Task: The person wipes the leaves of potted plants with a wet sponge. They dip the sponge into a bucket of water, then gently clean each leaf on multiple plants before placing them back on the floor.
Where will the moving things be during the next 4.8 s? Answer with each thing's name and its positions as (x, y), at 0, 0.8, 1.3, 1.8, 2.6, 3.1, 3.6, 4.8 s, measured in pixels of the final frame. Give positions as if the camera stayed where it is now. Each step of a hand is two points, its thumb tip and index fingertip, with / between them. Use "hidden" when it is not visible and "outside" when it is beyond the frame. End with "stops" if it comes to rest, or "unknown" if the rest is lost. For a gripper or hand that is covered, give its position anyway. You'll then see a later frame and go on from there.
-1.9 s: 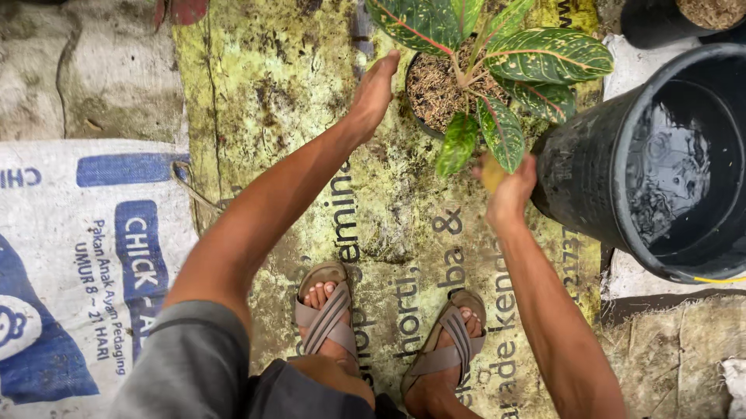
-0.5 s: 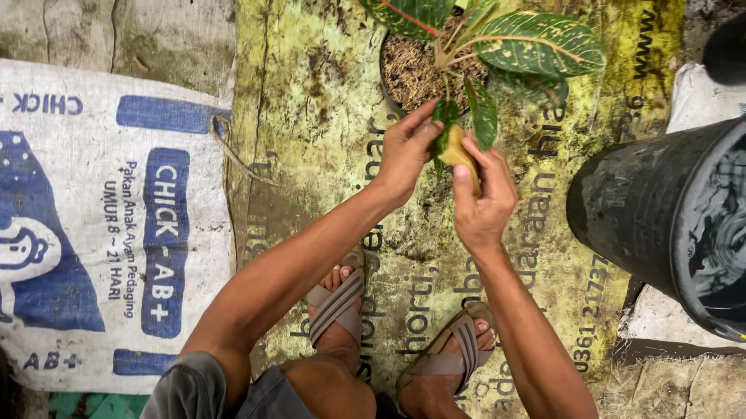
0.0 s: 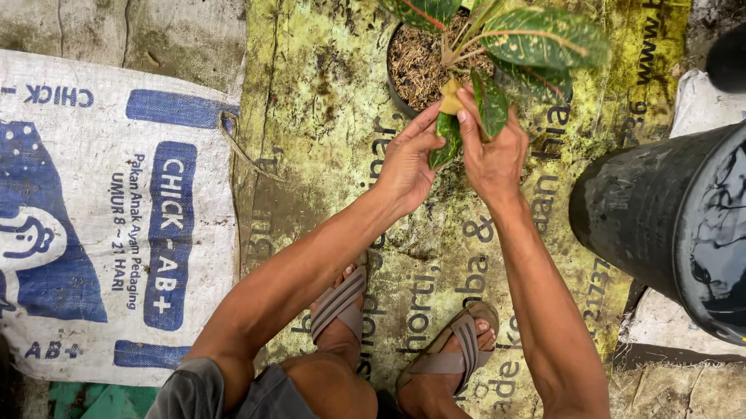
yellow sponge: (451, 98) (418, 171) (442, 203) (443, 187) (446, 154) (506, 121) (491, 113) (443, 83)
speckled-leaf plant in black pot: (439, 61) (439, 61) (439, 61) (439, 61) (439, 61) (439, 61) (454, 43) (454, 33)
left hand: (440, 138)/(442, 103) (392, 101)/(435, 98) (438, 163)/(460, 115) (447, 148)/(454, 109) (473, 162)/(446, 85) (376, 83)/(366, 63) (400, 5)/(395, 6) (447, 111)/(449, 73)
right hand: (460, 115)/(459, 93) (439, 186)/(431, 171) (454, 185)/(444, 179) (450, 143)/(446, 123) (447, 165)/(442, 142) (510, 130)/(500, 116) (516, 93)/(510, 77) (470, 94)/(452, 76)

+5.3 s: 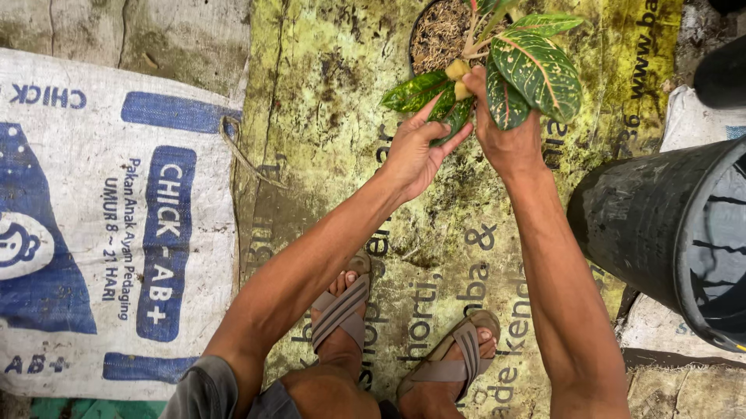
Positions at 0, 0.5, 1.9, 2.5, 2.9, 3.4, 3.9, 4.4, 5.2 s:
yellow sponge: (460, 78) (438, 108) (470, 159) (478, 128) (485, 103) (470, 121) (569, 174) (537, 150) (454, 86)
left hand: (450, 128)/(452, 88) (390, 85)/(456, 96) (443, 120)/(483, 87) (471, 131)/(475, 94) (497, 152)/(468, 78) (492, 134)/(459, 67) (476, 118)/(472, 102) (481, 108)/(477, 70) (468, 113)/(475, 80)
right hand: (477, 90)/(466, 78) (460, 114)/(446, 113) (483, 157)/(481, 142) (484, 103)/(482, 91) (475, 128)/(479, 102) (467, 160)/(463, 144) (585, 176)/(574, 149) (552, 157)/(558, 137) (490, 91)/(478, 79)

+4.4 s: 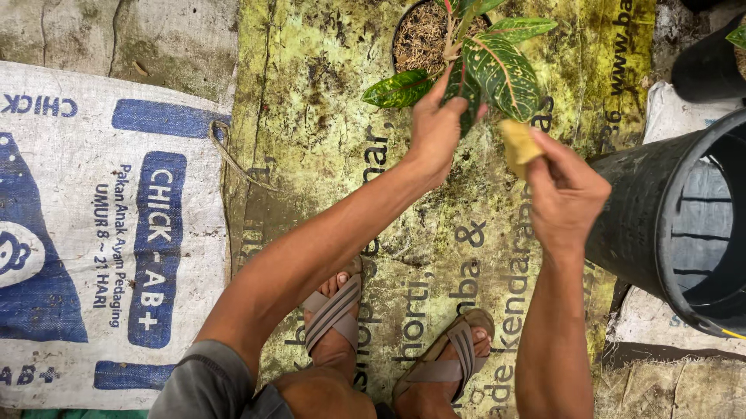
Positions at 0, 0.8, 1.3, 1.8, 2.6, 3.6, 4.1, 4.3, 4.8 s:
yellow sponge: (519, 144) (436, 85) (434, 97) (424, 163) (494, 134) (501, 100) (495, 175) (550, 165) (594, 131)
left hand: (465, 106)/(460, 70) (452, 111)/(458, 81) (403, 78)/(456, 83) (435, 83)/(454, 77) (476, 111)/(473, 137) (458, 120)/(463, 109) (445, 104)/(437, 80) (453, 88)/(456, 83) (514, 66)/(515, 79)
right hand: (534, 150)/(538, 130) (472, 89)/(460, 78) (459, 110)/(443, 99) (458, 166)/(444, 157) (509, 88)/(496, 85) (508, 123)/(508, 102) (511, 170)/(502, 156) (578, 162)/(576, 146) (616, 135)/(616, 104)

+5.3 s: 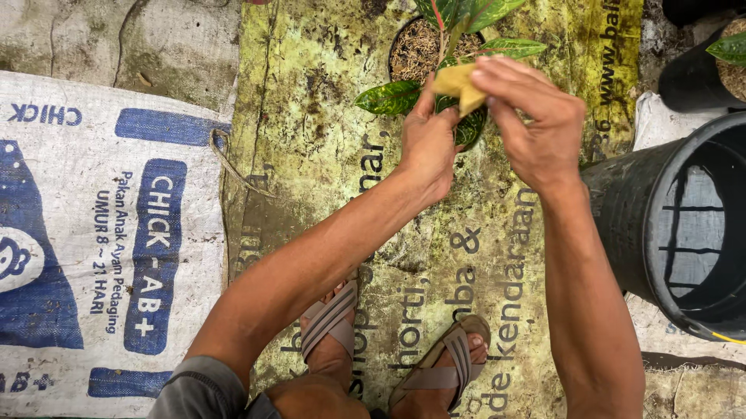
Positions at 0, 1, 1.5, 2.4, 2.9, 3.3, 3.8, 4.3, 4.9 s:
yellow sponge: (459, 86) (423, 125) (431, 123) (529, 112) (468, 41) (460, 50) (438, 80) (459, 35) (613, 134)
left hand: (460, 108)/(459, 79) (399, 75)/(442, 73) (392, 74)/(448, 75) (459, 83)/(495, 38) outside/(436, 2) outside/(442, 14) (479, 3)/(460, 19) outside/(481, 42) (409, 25)/(432, 42)
right hand: (493, 91)/(480, 78) (458, 125)/(435, 120) (463, 141)/(440, 131) (544, 122)/(539, 100) (473, 46)/(477, 26) (464, 54)/(461, 39) (462, 51)/(459, 26) (463, 38)/outside (612, 147)/(626, 121)

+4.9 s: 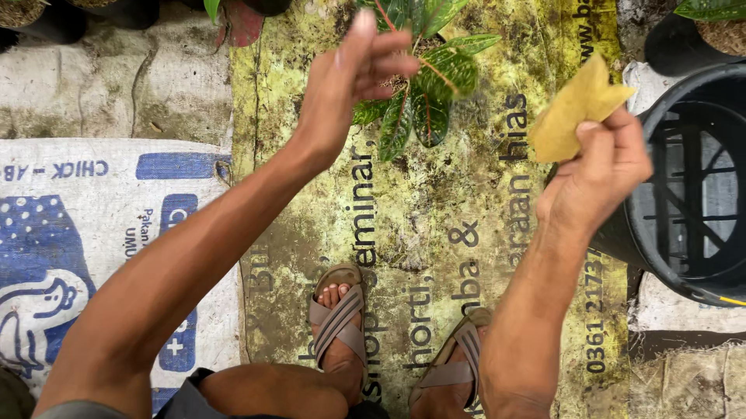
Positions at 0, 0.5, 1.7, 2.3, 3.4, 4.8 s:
yellow sponge: (576, 111) (489, 96) (426, 171) (456, 154) (392, 115) (420, 130)
left hand: (356, 44)/(390, 53) (377, 159)/(373, 134) (319, 77)/(337, 79) (415, 101)/(420, 92) (371, 93)/(412, 100) (414, 103)/(419, 127)
right hand: (577, 123)/(587, 96) (485, 73)/(475, 83) (418, 164)/(417, 142) (456, 171)/(451, 129) (418, 128)/(394, 113) (427, 125)/(430, 95)

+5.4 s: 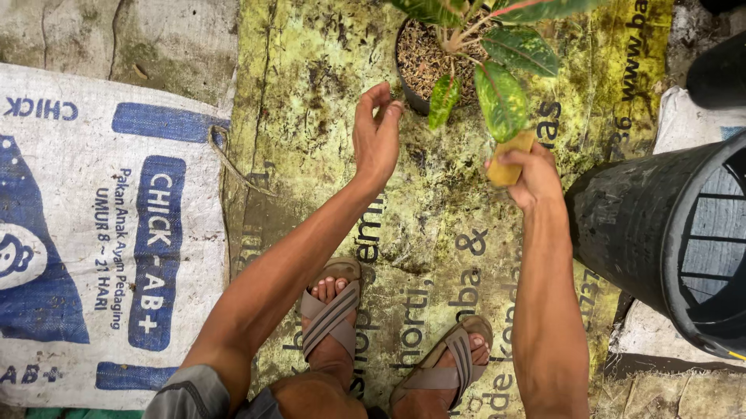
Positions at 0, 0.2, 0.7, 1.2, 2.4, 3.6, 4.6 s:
yellow sponge: (509, 158) (494, 130) (476, 137) (472, 142) (426, 86) (436, 112) (415, 158)
left hand: (397, 102)/(387, 82) (404, 92)/(383, 60) (407, 12)/(416, 6) (359, 30)/(376, 38) (438, 115)/(443, 81) (382, 76)/(457, 96) (428, 99)/(453, 96)
right hand: (499, 152)/(501, 127) (510, 98)/(508, 78) (471, 137)/(488, 105) (465, 142)/(486, 107) (458, 86)/(451, 73) (455, 135)/(439, 115) (439, 177)/(426, 165)

